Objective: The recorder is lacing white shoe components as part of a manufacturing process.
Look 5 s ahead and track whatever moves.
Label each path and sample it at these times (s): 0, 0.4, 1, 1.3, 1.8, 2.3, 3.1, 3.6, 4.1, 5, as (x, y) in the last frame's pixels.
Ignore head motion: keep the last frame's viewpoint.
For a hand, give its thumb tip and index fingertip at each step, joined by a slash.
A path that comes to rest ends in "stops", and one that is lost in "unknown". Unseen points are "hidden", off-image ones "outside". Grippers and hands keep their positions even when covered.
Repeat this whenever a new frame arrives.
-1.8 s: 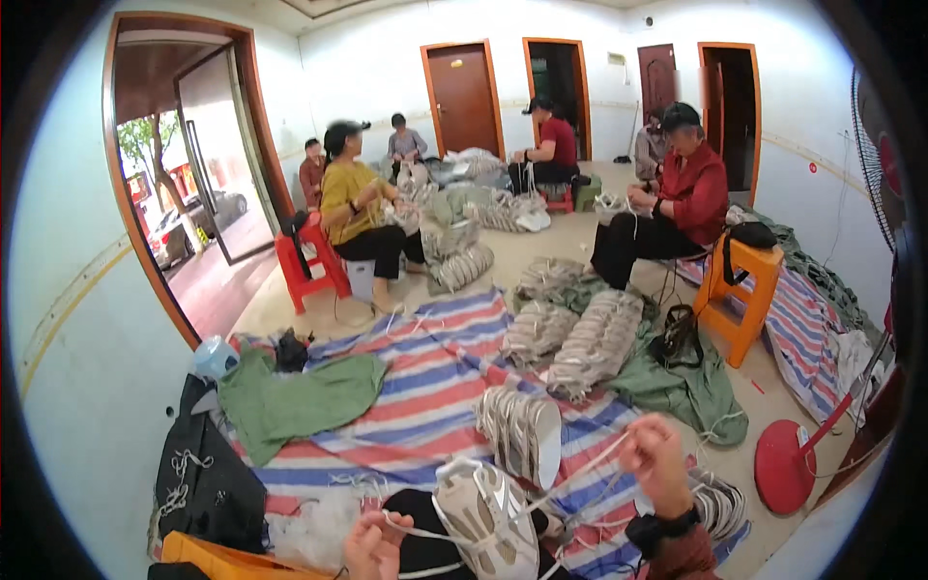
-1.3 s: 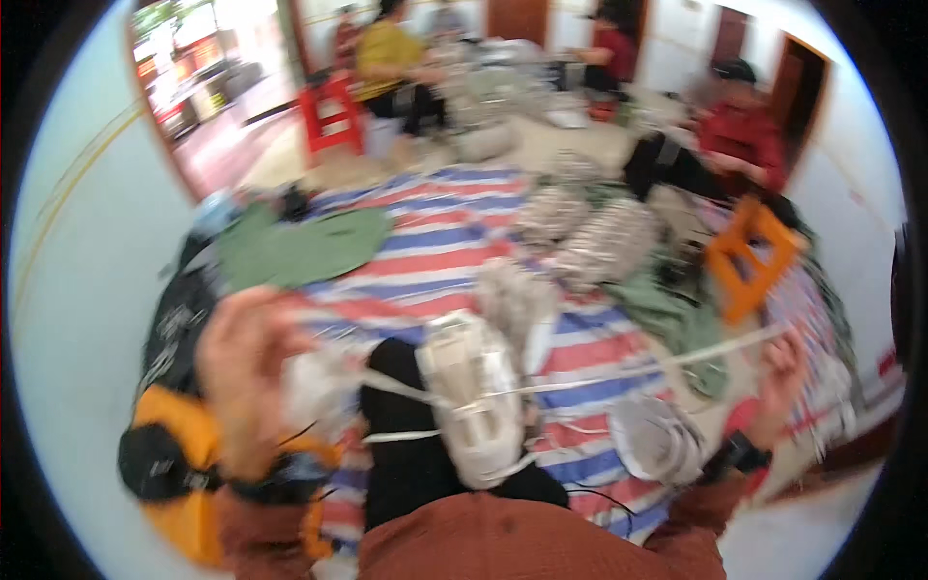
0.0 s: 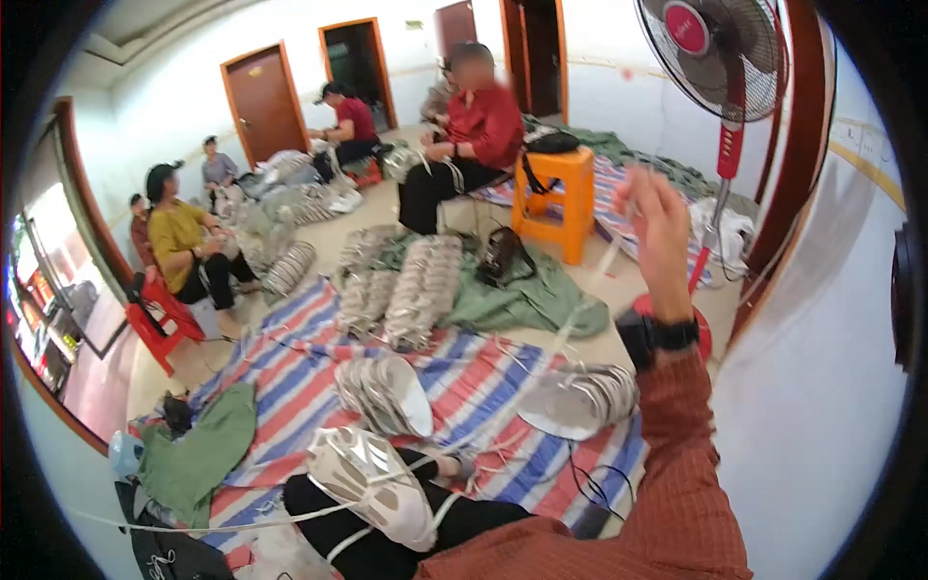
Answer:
white shoelace: (420, 463) (404, 486) (335, 537) (344, 538) (356, 537) (359, 497) (361, 509) (360, 511) (361, 515) (305, 535)
white and beige shoe upper: (371, 486) (371, 486) (371, 486) (371, 486) (371, 486) (366, 487) (356, 476) (355, 478) (353, 477) (352, 487)
right hand: (644, 182)/(626, 174) (460, 362)/(451, 350) (361, 546)/(365, 546) (386, 557)/(390, 559) (416, 548)/(421, 551) (406, 484)/(405, 478) (381, 525)/(375, 517) (384, 526)/(375, 517) (383, 526)/(376, 518) (327, 550)/(301, 542)

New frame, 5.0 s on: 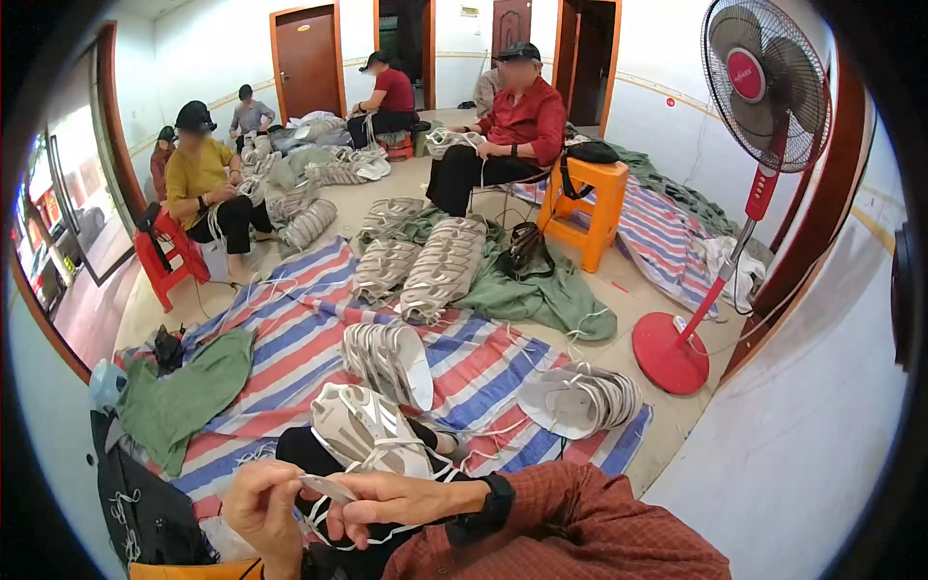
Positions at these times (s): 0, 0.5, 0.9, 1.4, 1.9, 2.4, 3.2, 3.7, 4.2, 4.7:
white shoelace: (328, 489) (275, 445) (307, 419) (306, 404) (281, 393) (287, 406) (288, 388) (289, 402) (302, 426) (293, 427)
white and beige shoe upper: (368, 434) (368, 434) (368, 434) (368, 434) (368, 434) (374, 453) (370, 453) (374, 458) (383, 465) (386, 467)
left hand: (292, 477)/(289, 476) (133, 393)/(137, 386) (85, 416)/(88, 411) (180, 391)/(173, 380) (438, 518)/(436, 511) (367, 469)/(363, 462) (359, 467)/(356, 459) (363, 471)/(357, 465) stops
right hand: (344, 508)/(310, 497) (379, 471)/(379, 489) (411, 411)/(422, 433) (309, 384)/(323, 411) (281, 333)/(283, 359) (280, 351)/(284, 379) (291, 355)/(295, 383) (290, 379)/(294, 402) (287, 389)/(292, 415) (288, 396)/(292, 417)

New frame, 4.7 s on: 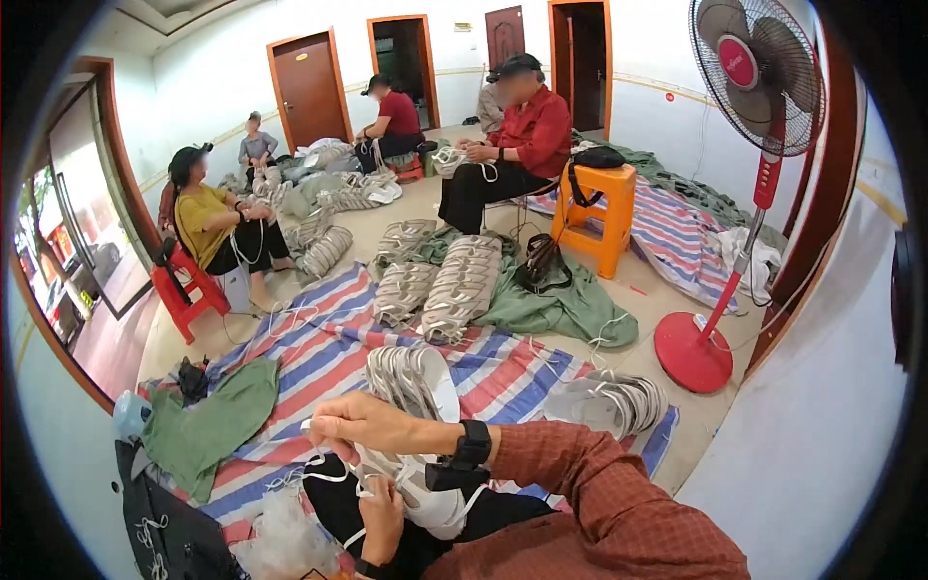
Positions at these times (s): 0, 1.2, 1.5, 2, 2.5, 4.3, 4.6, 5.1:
white shoelace: (322, 452) (328, 432) (328, 432) (341, 453) (326, 435) (287, 480) (292, 469) (295, 476)
left hand: (394, 492)/(390, 486) (392, 491)/(388, 489) (396, 488)/(391, 483) (415, 484)/(408, 485) (400, 477)/(394, 471) (420, 498)/(417, 494) (399, 485)/(395, 481) (397, 481)/(393, 482)
right hand: (315, 423)/(321, 443) (321, 417)/(331, 440) (323, 417)/(330, 438) (337, 439)/(342, 458) (322, 406)/(326, 426) (269, 470)/(282, 471) (270, 452)/(284, 460) (273, 456)/(294, 469)

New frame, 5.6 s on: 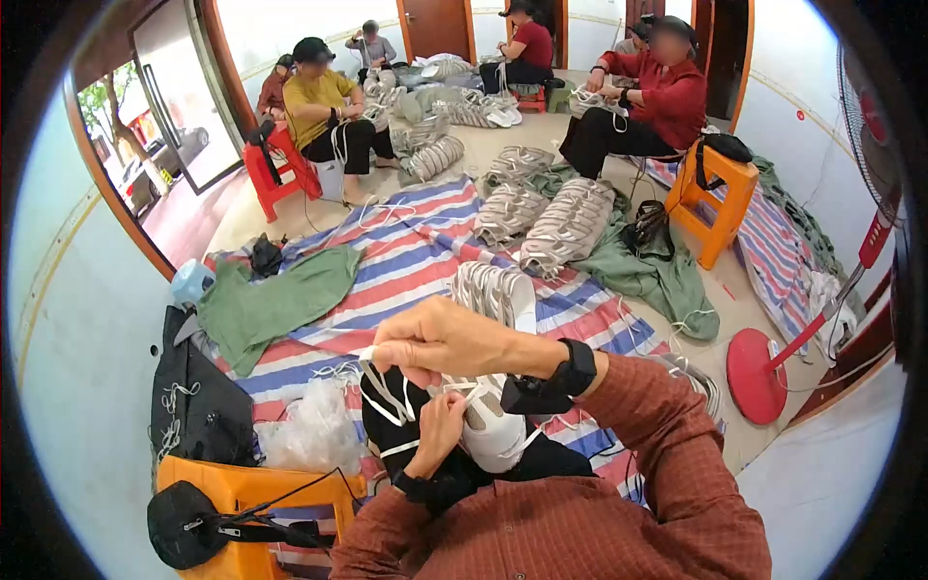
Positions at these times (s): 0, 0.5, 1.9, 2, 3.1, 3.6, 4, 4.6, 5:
white shoelace: (381, 387) (390, 414) (332, 355) (333, 347) (474, 327) (475, 353) (471, 360) stops
white and beige shoe upper: (484, 413) (484, 411) (467, 381) (465, 379) (469, 395) stops
left hand: (464, 400)/(460, 402) (470, 399)/(465, 396) (526, 444)/(527, 432) (527, 447)/(528, 434) (372, 389)/(388, 393) (369, 400)/(375, 400) (362, 401)/(370, 397) (363, 400)/(369, 393) (370, 403)/(372, 395)
right hand: (381, 352)/(390, 370) (374, 389)/(386, 398) (317, 318)/(331, 320) (322, 306)/(333, 306) (582, 249)/(576, 257) (598, 282)/(594, 290) (587, 292)/(581, 298) (575, 295)/(568, 304) (575, 299)/(565, 309)

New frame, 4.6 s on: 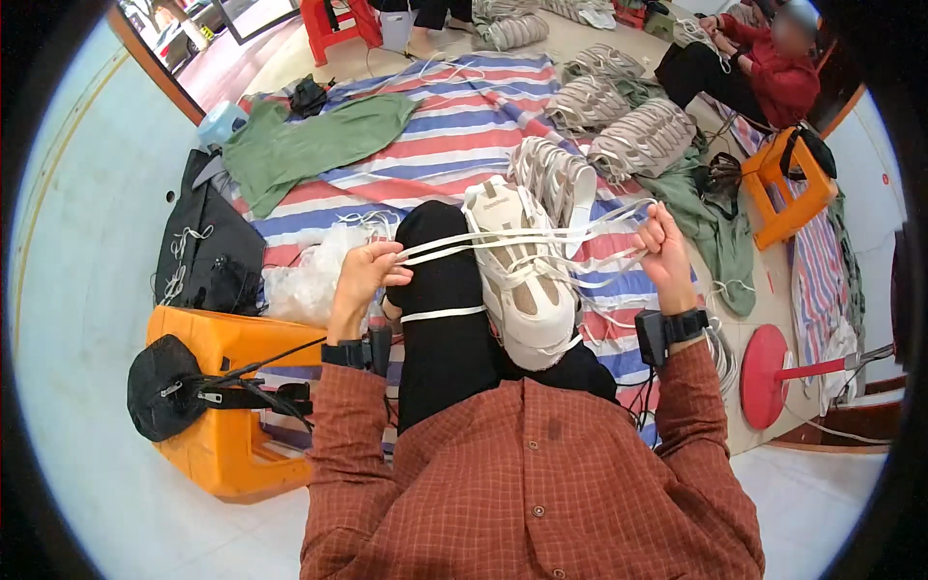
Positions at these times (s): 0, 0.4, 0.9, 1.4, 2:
left hand: (395, 253)/(402, 246) (402, 258)/(406, 249) (393, 262)/(399, 253) (398, 267)/(403, 258) (450, 182)/(469, 178)
right hand: (662, 205)/(653, 211) (660, 210)/(647, 215) (654, 213)/(642, 218) (653, 215)/(638, 222) (586, 216)/(585, 202)

